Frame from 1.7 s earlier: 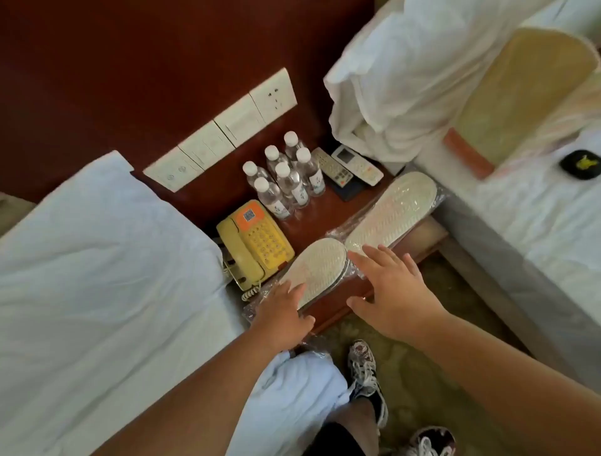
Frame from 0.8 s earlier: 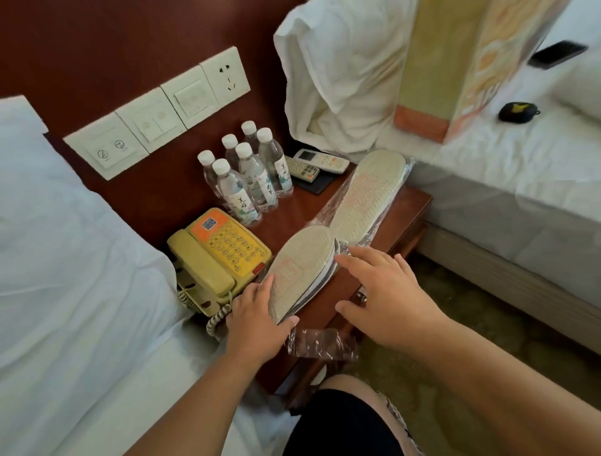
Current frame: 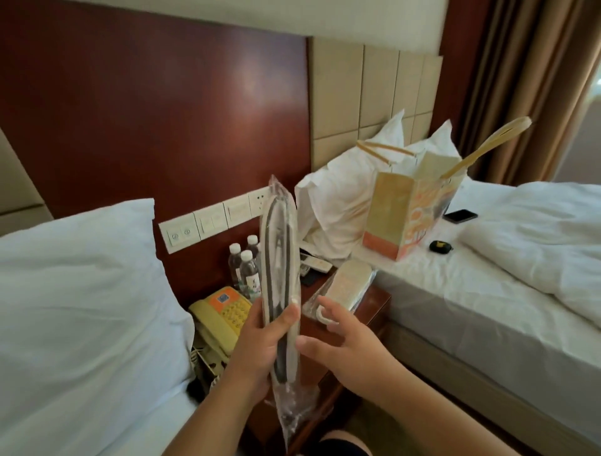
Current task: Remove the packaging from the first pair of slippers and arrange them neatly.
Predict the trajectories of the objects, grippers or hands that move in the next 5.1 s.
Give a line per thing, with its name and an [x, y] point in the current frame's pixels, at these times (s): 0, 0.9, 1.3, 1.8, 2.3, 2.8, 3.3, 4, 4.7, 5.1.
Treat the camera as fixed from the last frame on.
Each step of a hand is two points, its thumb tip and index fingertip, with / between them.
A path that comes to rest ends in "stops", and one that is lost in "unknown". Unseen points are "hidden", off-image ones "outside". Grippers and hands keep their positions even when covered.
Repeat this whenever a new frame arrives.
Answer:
white slipper with dark trim: [292, 277] [277, 296] [271, 300] [287, 306] [272, 296] [269, 287] [273, 293] [302, 302] [332, 347] [339, 355]
white slipper with dark trim: [269, 277] [294, 295] [308, 304] [324, 318] [305, 287] [309, 282] [313, 284] hidden hidden hidden
clear plastic wrapper: [282, 306] [281, 315] [290, 327] [306, 341] [293, 322] [276, 290] [278, 299] [290, 299] [262, 318] [222, 288]
left hand: [299, 305]/[291, 289] [276, 303]/[309, 298] [254, 303]/[298, 307] [266, 311]/[301, 310] [254, 305]/[305, 304] [248, 300]/[290, 291] [254, 307]/[296, 298] [271, 290]/[293, 286] [278, 293]/[278, 293] [252, 285]/[253, 287]
right hand: [294, 340]/[315, 288] [280, 355]/[297, 271] [322, 346]/[304, 302] [337, 301]/[336, 299] [318, 328]/[303, 336] [316, 352]/[326, 285] [325, 360]/[332, 315] [332, 359]/[335, 329] [346, 377]/[350, 353] [362, 392]/[363, 366]

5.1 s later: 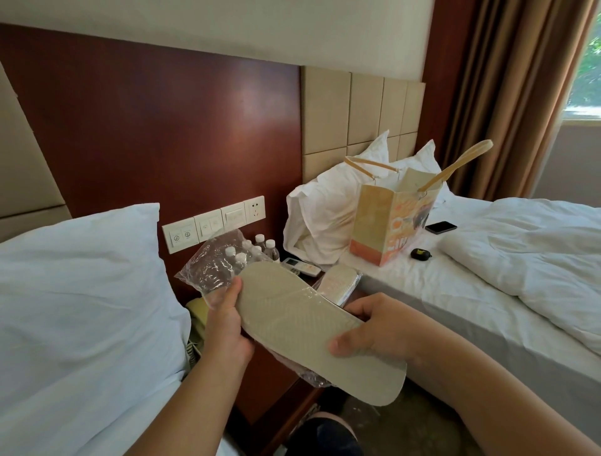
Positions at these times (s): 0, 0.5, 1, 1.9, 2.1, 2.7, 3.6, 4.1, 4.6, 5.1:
white slipper with dark trim: [315, 329] [326, 330] [327, 328] [341, 309] [333, 284] [311, 291] [274, 291] [263, 303] [256, 321] [256, 317]
white slipper with dark trim: hidden hidden hidden hidden hidden hidden [255, 313] [240, 331] [234, 331] [231, 319]
clear plastic wrapper: [221, 277] [232, 287] [234, 285] [240, 290] [230, 272] [248, 323] [217, 296] stops
left hand: [246, 275]/[246, 279] [239, 279]/[254, 284] [278, 288]/[279, 295] [250, 289]/[238, 285] [242, 281]/[227, 276] [260, 326]/[241, 331] [268, 323]/[262, 312] [243, 336]/[232, 339] [236, 338]/[232, 334] [237, 330]/[234, 324]
right hand: [329, 350]/[332, 334] [344, 345]/[345, 331] [343, 343]/[346, 332] [354, 325]/[357, 316] [342, 301]/[347, 294] [321, 309]/[325, 304] [277, 323]/[279, 299] [284, 337]/[278, 310] [276, 353]/[263, 329] [276, 343]/[268, 326]

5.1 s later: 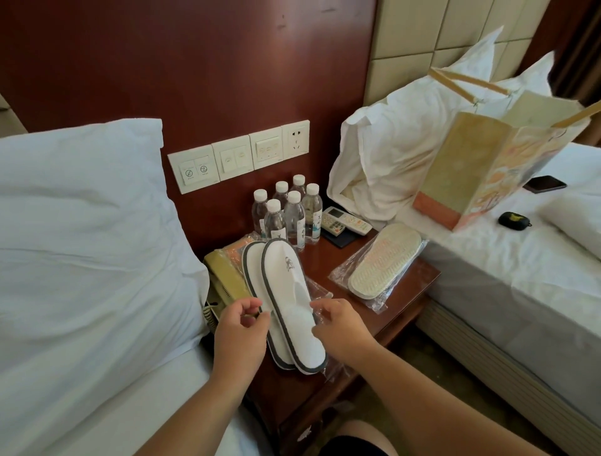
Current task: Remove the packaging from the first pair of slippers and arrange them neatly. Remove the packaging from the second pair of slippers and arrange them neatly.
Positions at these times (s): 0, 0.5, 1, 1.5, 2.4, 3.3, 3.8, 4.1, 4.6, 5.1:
all-white slipper with logo: [385, 260] [385, 260] [392, 258] [386, 269] [300, 245] [284, 246] [280, 241] [284, 219] [332, 242] [333, 251]
clear plastic wrapper: [379, 265] [379, 265] [387, 261] [380, 275] [319, 262] [320, 273] [318, 276] [314, 253] [346, 274] [336, 276]
left hand: [267, 309]/[263, 302] [298, 310]/[293, 301] [312, 298]/[310, 290] [315, 303]/[313, 295] [398, 289]/[431, 313] [397, 293]/[396, 276] [398, 296]/[394, 279] [433, 318]/[410, 274] [410, 311]/[375, 266] [398, 319]/[379, 278]
right hand: [316, 329]/[307, 303] [357, 303]/[361, 281] [366, 281]/[404, 283] [371, 299]/[383, 300] [413, 385]/[382, 356] [484, 432]/[454, 412] [487, 446]/[508, 442] [482, 260]/[465, 284] [560, 258]/[507, 265] [480, 337]/[460, 299]

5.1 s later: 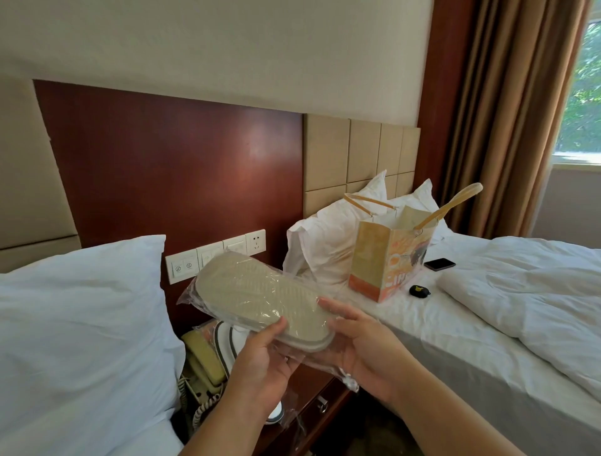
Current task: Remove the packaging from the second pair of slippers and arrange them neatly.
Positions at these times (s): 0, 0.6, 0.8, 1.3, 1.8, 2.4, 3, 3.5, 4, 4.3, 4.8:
all-white slipper with logo: [266, 299] [297, 317] [304, 321] [314, 336] [328, 336] [348, 356] [382, 375] [401, 348] [378, 344] [363, 331] [346, 330]
all-white slipper with logo: hidden hidden hidden hidden hidden hidden hidden hidden hidden [352, 346] [333, 343]
clear plastic wrapper: [266, 308] [243, 306] [239, 305] [240, 303] [246, 296] [264, 307] [289, 301] [322, 331] [304, 349] stops
left hand: [292, 323]/[290, 311] [244, 296]/[243, 296] [250, 299]/[246, 294] [258, 301]/[252, 292] [293, 319]/[294, 326] [302, 320]/[303, 339] [309, 333]/[297, 326] [321, 346]/[317, 331] [310, 331]/[286, 317] [334, 330]/[326, 327] [342, 351]/[334, 320]
right hand: [324, 325]/[314, 309] [359, 345]/[346, 312] [351, 349]/[347, 312] [343, 348]/[367, 332] [354, 355]/[360, 340] [368, 370]/[382, 348] [399, 381]/[407, 367] [413, 354]/[423, 350] [388, 347]/[394, 342] [372, 335]/[378, 331] [359, 341]/[365, 333]

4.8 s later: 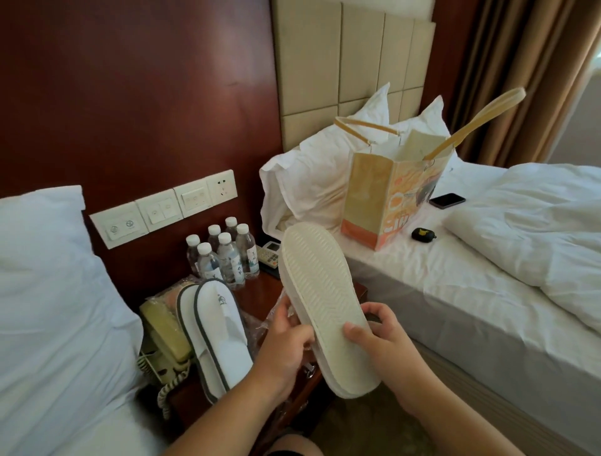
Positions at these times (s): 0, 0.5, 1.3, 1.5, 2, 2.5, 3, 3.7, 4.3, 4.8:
all-white slipper with logo: [327, 306] [340, 320] [389, 337] [395, 340] [410, 335] [392, 328] [388, 329] [409, 327] [398, 323] [394, 323]
all-white slipper with logo: [310, 324] [303, 313] [285, 337] [291, 337] [302, 337] [304, 341] [306, 339] [325, 332] [323, 304] [322, 293]
left hand: [321, 334]/[311, 291] [325, 353]/[303, 300] [279, 367]/[259, 299] [287, 371]/[265, 300] [299, 368]/[274, 299] [279, 329]/[290, 330] [291, 330]/[275, 359] [359, 322]/[367, 317] [327, 281]/[325, 242] [305, 288]/[300, 278]
right hand: [344, 322]/[354, 309] [309, 372]/[348, 309] [385, 352]/[374, 329] [389, 356]/[376, 330] [394, 375]/[379, 334] [410, 332]/[444, 279] [359, 341]/[359, 315] [364, 340]/[366, 311] [326, 414]/[348, 321] [334, 388]/[352, 312]

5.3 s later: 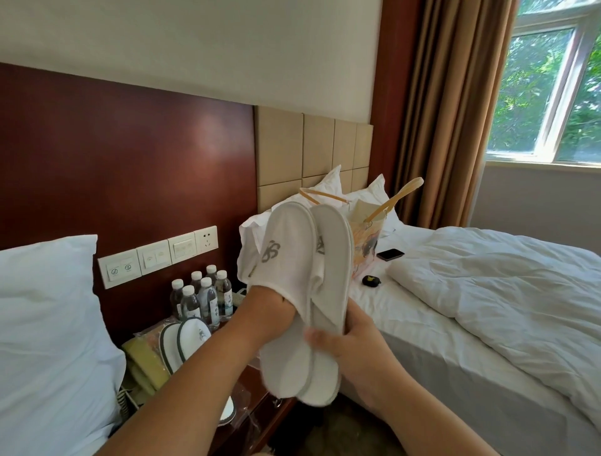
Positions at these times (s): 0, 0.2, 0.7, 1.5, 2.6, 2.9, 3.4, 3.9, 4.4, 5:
all-white slipper with logo: [330, 301] [336, 308] [331, 309] [314, 306] [337, 303] [339, 301] [349, 308] [423, 325] [529, 312] [524, 313]
all-white slipper with logo: [285, 299] [266, 321] [271, 320] [256, 315] [275, 312] [275, 305] [284, 310] [364, 328] [463, 353] [547, 406]
left hand: [282, 290]/[300, 293] [268, 304]/[276, 314] [314, 332]/[300, 321] [291, 282]/[277, 270] [312, 283]/[303, 292] [316, 279]/[299, 302] [333, 282]/[307, 316] [410, 314]/[411, 334] [407, 258]/[407, 260] [411, 289]/[408, 290]
right hand: [305, 336]/[311, 297] [335, 304]/[335, 298] [351, 307]/[343, 325] [306, 333]/[298, 318] [317, 293]/[322, 275] [319, 289]/[327, 277] [332, 307]/[319, 297] [375, 316]/[384, 318] [503, 334]/[487, 337] [568, 357]/[538, 353]

